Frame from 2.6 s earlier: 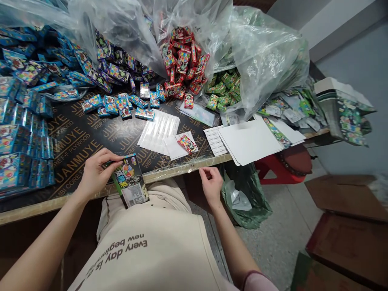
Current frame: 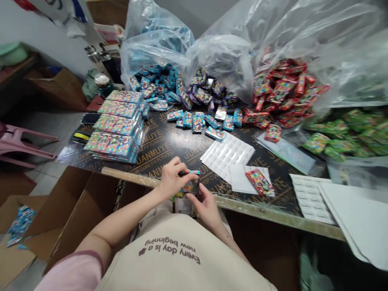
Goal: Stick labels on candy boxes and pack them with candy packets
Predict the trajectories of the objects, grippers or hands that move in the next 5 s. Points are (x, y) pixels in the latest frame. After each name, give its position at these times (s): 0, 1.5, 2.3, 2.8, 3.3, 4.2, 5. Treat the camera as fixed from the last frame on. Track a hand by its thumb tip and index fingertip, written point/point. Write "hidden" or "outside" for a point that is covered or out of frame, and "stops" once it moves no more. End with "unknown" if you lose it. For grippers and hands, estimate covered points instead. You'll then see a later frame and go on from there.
filled candy box with printed sleeve: (187, 191) (165, 138) (160, 119) (165, 119) stops
green and black candy box sleeve: hidden hidden hidden hidden hidden (329, 168) (190, 180)
flat green and black candy box sleeve: hidden hidden hidden hidden hidden (328, 180) (315, 174)
left hand: (198, 174)/(190, 175) (175, 151)/(173, 154) (185, 123)/(180, 114) (215, 169)/(216, 155) (212, 174)/(216, 162) (197, 185)/(199, 174) (193, 181)/(207, 174)
right hand: (186, 193)/(186, 186) (180, 125)/(181, 115) (219, 145)/(219, 135) (270, 175)/(280, 167) (285, 158)/(290, 151) (366, 151)/(364, 152) (212, 161)/(218, 152)

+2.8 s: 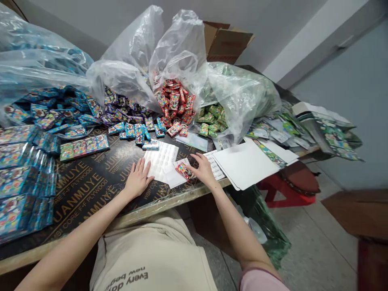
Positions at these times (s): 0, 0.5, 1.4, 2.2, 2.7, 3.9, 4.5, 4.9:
green and black candy box sleeve: hidden hidden (208, 146) (116, 210) (124, 217) (119, 224) (121, 204) (127, 178)
flat green and black candy box sleeve: hidden hidden (213, 153) (202, 154) stops
left hand: (153, 176)/(150, 162) (150, 183)/(150, 170) (135, 204)/(136, 190) (116, 211)/(135, 191) (127, 210)/(137, 196) (129, 214)/(135, 202) (123, 196)/(125, 203) (121, 186)/(123, 182)
right hand: (188, 162)/(191, 153) (193, 145)/(195, 139) (215, 131)/(215, 132) (129, 181)/(132, 170) (129, 198)/(122, 178) (121, 201)/(112, 189) (123, 186)/(123, 182) (129, 193)/(129, 186)

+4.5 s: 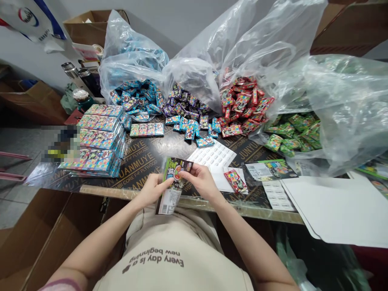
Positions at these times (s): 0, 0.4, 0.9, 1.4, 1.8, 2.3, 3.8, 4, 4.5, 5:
green and black candy box sleeve: (173, 186) (179, 166) (187, 173) (182, 178) (183, 182) (185, 182) (153, 171) (152, 172) (153, 173) (156, 175)
blue candy packet: (205, 141) (205, 141) (205, 141) (205, 141) (205, 141) (205, 141) (183, 171) (180, 172) (179, 174) (181, 177)
left hand: (176, 180)/(174, 187) (174, 171)/(173, 168) (181, 175)/(181, 166) (177, 160)/(181, 157) (183, 171)/(183, 167) (183, 173)/(185, 173) (168, 182)/(176, 163) (168, 182)/(176, 162) (169, 184)/(176, 158) (171, 186)/(179, 160)
right hand: (178, 171)/(177, 168) (179, 180)/(178, 174) (190, 165)/(193, 160) (197, 158)/(190, 159) (197, 169)/(194, 166) (198, 169)/(196, 167) (183, 178)/(183, 159) (181, 181)/(181, 161) (180, 185)/(175, 165) (182, 188)/(178, 164)

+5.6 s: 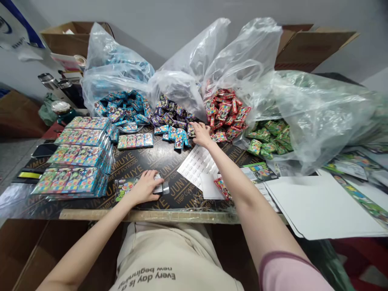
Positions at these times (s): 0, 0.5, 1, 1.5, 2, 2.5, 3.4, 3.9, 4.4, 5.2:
green and black candy box sleeve: (141, 188) (138, 186) (133, 189) (133, 189) (135, 187) (142, 186) (140, 189) (140, 186) (136, 186) (142, 185)
purple candy packet: (192, 130) (178, 152) (163, 177) (159, 185) (166, 181) hidden hidden hidden hidden hidden
red candy packet: (219, 137) (219, 137) (219, 137) (219, 137) (219, 137) (219, 137) (219, 137) (212, 141) (164, 198) (171, 183)
left hand: (156, 195)/(163, 182) (163, 179)/(159, 161) (163, 176)/(162, 179) (164, 183)/(165, 180) (153, 196)/(155, 168) (157, 192)/(156, 165) (168, 197)/(171, 185) (166, 183)/(165, 175) (166, 186)/(166, 187) (155, 196)/(154, 164)
right hand: (194, 138)/(189, 124) (183, 147)/(176, 150) (167, 193)/(169, 161) (161, 199)/(160, 167) (169, 191)/(167, 171) (165, 193)/(166, 170) (221, 175)/(227, 165) (206, 144)/(212, 137) (170, 209)/(165, 179) (172, 195)/(174, 166)

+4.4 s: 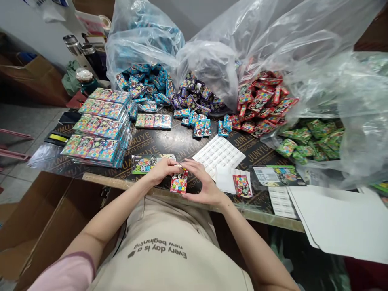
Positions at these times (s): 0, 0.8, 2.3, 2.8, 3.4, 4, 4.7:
green and black candy box sleeve: (153, 165) (160, 165) (159, 167) (159, 165) (188, 167) (189, 175) (191, 176)
red candy packet: (179, 182) (187, 169) hidden hidden hidden hidden hidden
green candy packet: hidden hidden (187, 177) (191, 170) hidden hidden hidden
left hand: (185, 170)/(183, 172) (170, 178)/(172, 148) (187, 165)/(182, 170) (168, 179)/(173, 150) (182, 152)/(182, 148) (188, 152)/(187, 150) (191, 159)/(189, 159)
right hand: (185, 193)/(185, 163) (187, 181)/(194, 153) (187, 187)/(191, 162) (189, 178)/(194, 160) (202, 140)/(205, 135) (203, 153)/(203, 150) (203, 158)/(202, 157)

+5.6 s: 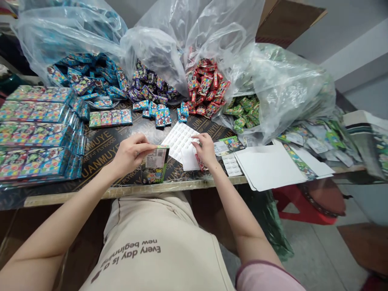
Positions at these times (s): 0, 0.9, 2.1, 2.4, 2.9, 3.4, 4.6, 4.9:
green and black candy box sleeve: (156, 164) (153, 166) (137, 154) (132, 150) (143, 159) (148, 167) (146, 168) (145, 169)
left hand: (152, 149)/(157, 149) (150, 148)/(155, 149) (135, 153)/(138, 138) (135, 170)/(151, 156) (146, 146)/(144, 136) (148, 151)/(149, 148) (152, 156)/(148, 158) (149, 155)/(147, 156)
right hand: (190, 144)/(188, 141) (190, 141)/(192, 142) (191, 137)/(191, 133) (196, 151)/(196, 152) (198, 148)/(198, 146) (156, 146)/(160, 130) (150, 145)/(158, 138) (146, 150)/(148, 137)

